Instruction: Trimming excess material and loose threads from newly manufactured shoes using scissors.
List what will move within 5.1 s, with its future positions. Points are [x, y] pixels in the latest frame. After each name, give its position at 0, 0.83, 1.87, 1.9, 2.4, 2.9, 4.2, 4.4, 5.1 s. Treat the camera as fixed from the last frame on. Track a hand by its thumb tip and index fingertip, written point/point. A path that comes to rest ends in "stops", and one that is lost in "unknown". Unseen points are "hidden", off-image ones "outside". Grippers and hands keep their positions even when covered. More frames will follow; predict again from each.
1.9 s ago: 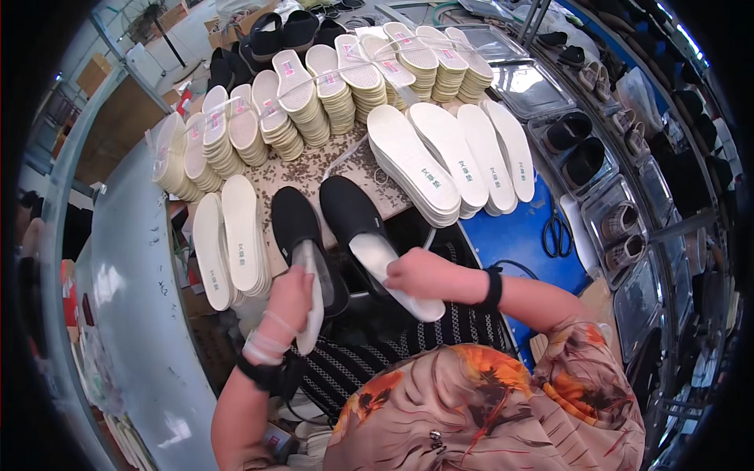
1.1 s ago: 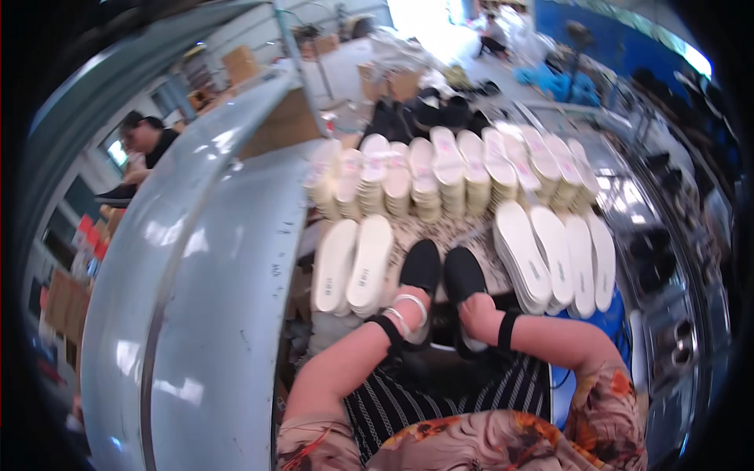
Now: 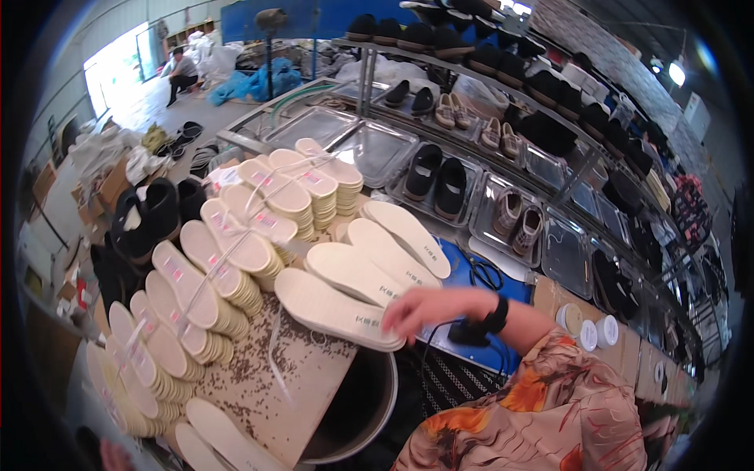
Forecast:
black-handled scissors: [477, 268] [477, 268] [480, 272] [484, 272] [439, 393] [429, 419] [483, 308] [471, 283] [485, 291]
pair of black slip-on shoes: [436, 179] [444, 214] [321, 416] [321, 417] outside outside [309, 462] [310, 455] [305, 417]
white insole: hidden hidden hidden hidden hidden hidden [378, 297] [378, 297] [382, 282]
white insole: hidden hidden hidden hidden hidden hidden [430, 258] [430, 258] [435, 234]
right hand: [400, 331]/[389, 330] [481, 223]/[487, 230] [484, 278]/[484, 260] [486, 277]/[483, 260] [450, 410]/[416, 392] [451, 426]/[422, 409] [470, 308]/[468, 309] [474, 293]/[477, 280] [444, 279]/[432, 263]

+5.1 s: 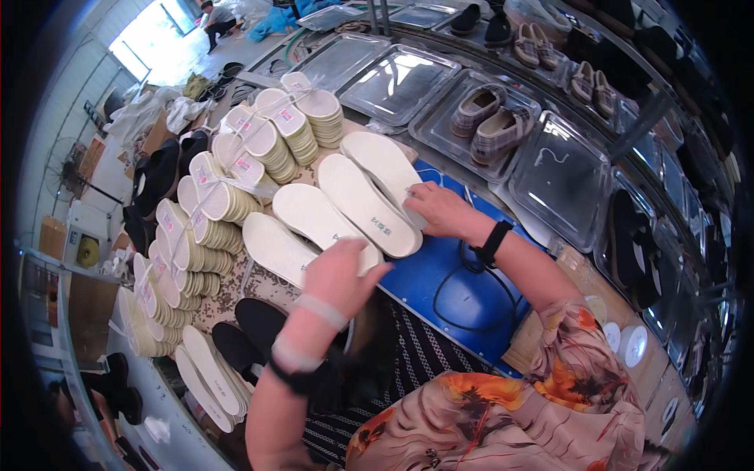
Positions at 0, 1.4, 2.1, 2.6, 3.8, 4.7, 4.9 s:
pair of black slip-on shoes: [257, 336] [257, 336] [257, 336] [268, 348] [254, 370] hidden hidden
pair of plaid slip-on shoes: [490, 124] [490, 124] [490, 124] [490, 124] [490, 124] [490, 124] [428, 83]
white insole: [326, 226] [256, 366] [278, 447] [295, 393] [264, 369] hidden hidden
white insole: [386, 174] [242, 370] [274, 450] [312, 389] [257, 446] hidden hidden
left hand: [384, 273]/[361, 250] [292, 390]/[250, 386] [268, 429]/[284, 437] [274, 378]/[274, 377] [278, 369]/[262, 363] [233, 394]/[229, 370] [318, 365]/[318, 345]
right hand: [428, 224]/[412, 204] [313, 389]/[288, 356] [334, 390]/[346, 398] [308, 364]/[314, 361] [287, 388]/[280, 379] [393, 108]/[397, 95] [397, 89]/[411, 79]

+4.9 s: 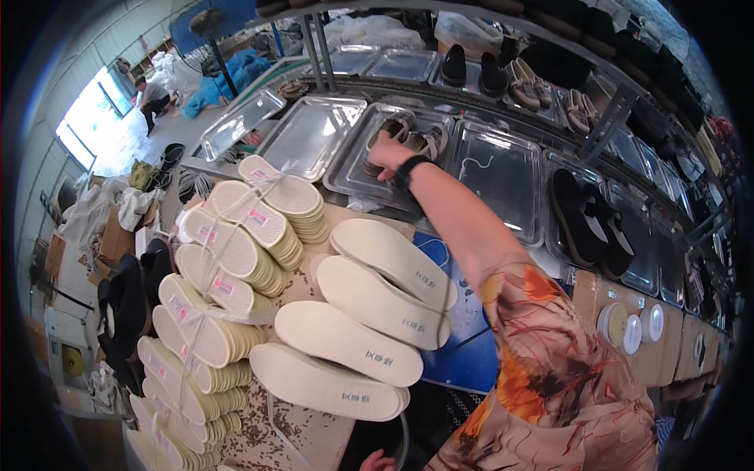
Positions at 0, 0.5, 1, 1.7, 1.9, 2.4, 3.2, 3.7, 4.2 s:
black-handled scissors: [500, 306] [500, 306] [500, 306] [512, 296] [487, 381] outside outside outside outside
pair of plaid slip-on shoes: [406, 144] [425, 367] [337, 466] outside outside outside outside outside outside
left hand: [388, 470]/[379, 452] [370, 466]/[354, 448] outside outside outside outside outside outside outside
right hand: [374, 157]/[384, 141] [427, 238]/[429, 254] outside [505, 293]/[494, 273] [476, 378]/[456, 368] outside outside outside outside

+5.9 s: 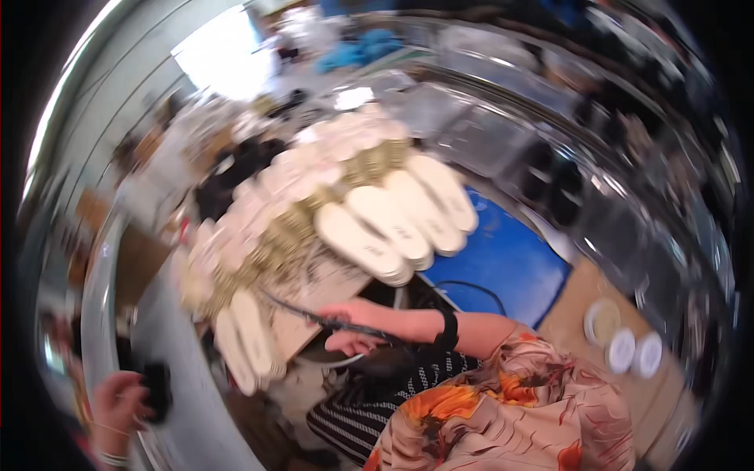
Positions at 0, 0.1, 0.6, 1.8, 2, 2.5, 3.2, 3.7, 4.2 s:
black-handled scissors: [336, 324] [441, 216] [569, 186] [327, 386] [337, 356] [396, 301] [392, 332] [380, 331] [380, 350]
pair of black slip-on shoes: [550, 185] [550, 185] [550, 185] [320, 329] [323, 322] [323, 353] [313, 357] [308, 364] [276, 364]
left hand: [121, 402]/[121, 389] [301, 333]/[304, 327] [370, 343]/[369, 344] [326, 349]/[312, 343] [340, 339]/[332, 349] [317, 383]/[309, 364] [304, 383]/[296, 362] [303, 386]/[298, 370] [290, 386]/[284, 371]
right hand: [336, 339]/[320, 321] [435, 228]/[427, 203] [581, 206]/[582, 175] [355, 383]/[325, 360] [357, 365]/[336, 342] [397, 321]/[387, 291] [406, 349]/[389, 320] [393, 352]/[382, 324] [389, 368]/[381, 342]

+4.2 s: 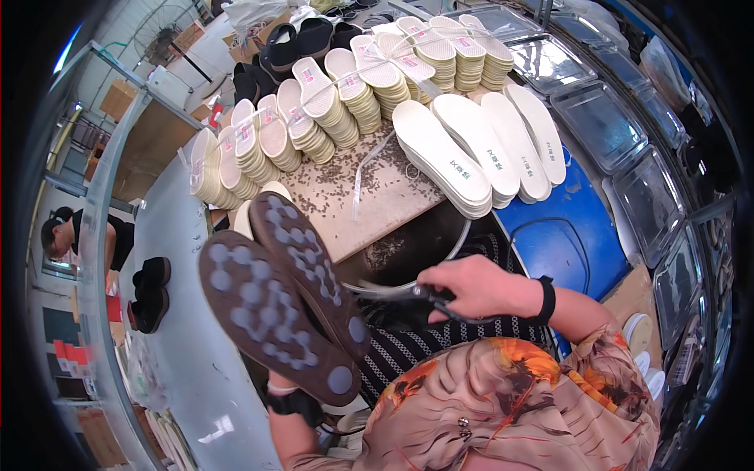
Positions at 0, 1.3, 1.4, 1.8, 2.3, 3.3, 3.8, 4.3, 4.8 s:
black-handled scissors: [424, 293] [421, 251] [417, 249] [409, 253] [381, 269] [384, 270] [361, 264] [393, 316] [427, 285]
pair of black slip-on shoes: [289, 294] [369, 255] [366, 254] [366, 255] [360, 252] [351, 261] [344, 263] [347, 260] [360, 261]
left hand: [300, 320]/[295, 300] [344, 253]/[333, 248] [344, 256]/[335, 251] [338, 247]/[333, 250] [324, 232]/[323, 228] [306, 317]/[298, 307] [329, 282]/[327, 280] [306, 317]/[298, 312] [332, 289]/[322, 285]
right hand: [431, 317]/[425, 283] [418, 269]/[423, 258] [415, 268]/[421, 250] [413, 272]/[420, 254] [404, 280]/[406, 269] [414, 281]/[394, 256] [379, 266]/[365, 249] [411, 313]/[405, 298] [421, 304]/[429, 294]

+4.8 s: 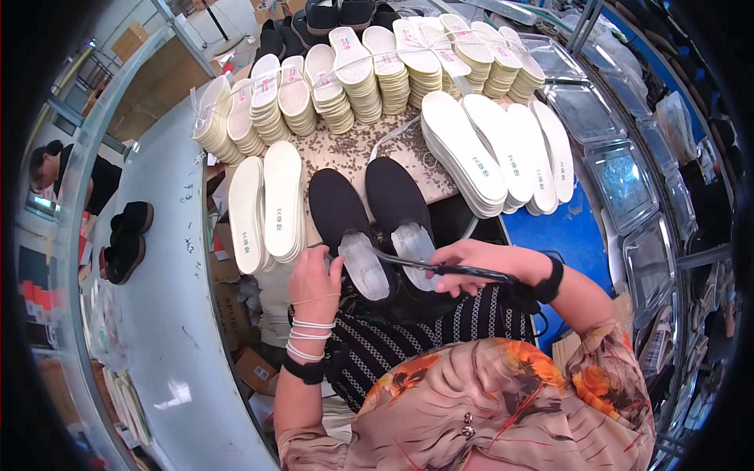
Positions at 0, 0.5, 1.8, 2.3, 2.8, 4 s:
black-handled scissors: [442, 270] [391, 257] [466, 197] [413, 206] [669, 269] [355, 268]
pair of plaid slip-on shoes: hidden hidden hidden hidden [670, 305] [372, 214]
right hand: [435, 287]/[438, 280] [386, 261]/[398, 279] [483, 184]/[450, 210] [416, 205]/[390, 228] [665, 272]/[674, 265] [373, 285]/[363, 251]

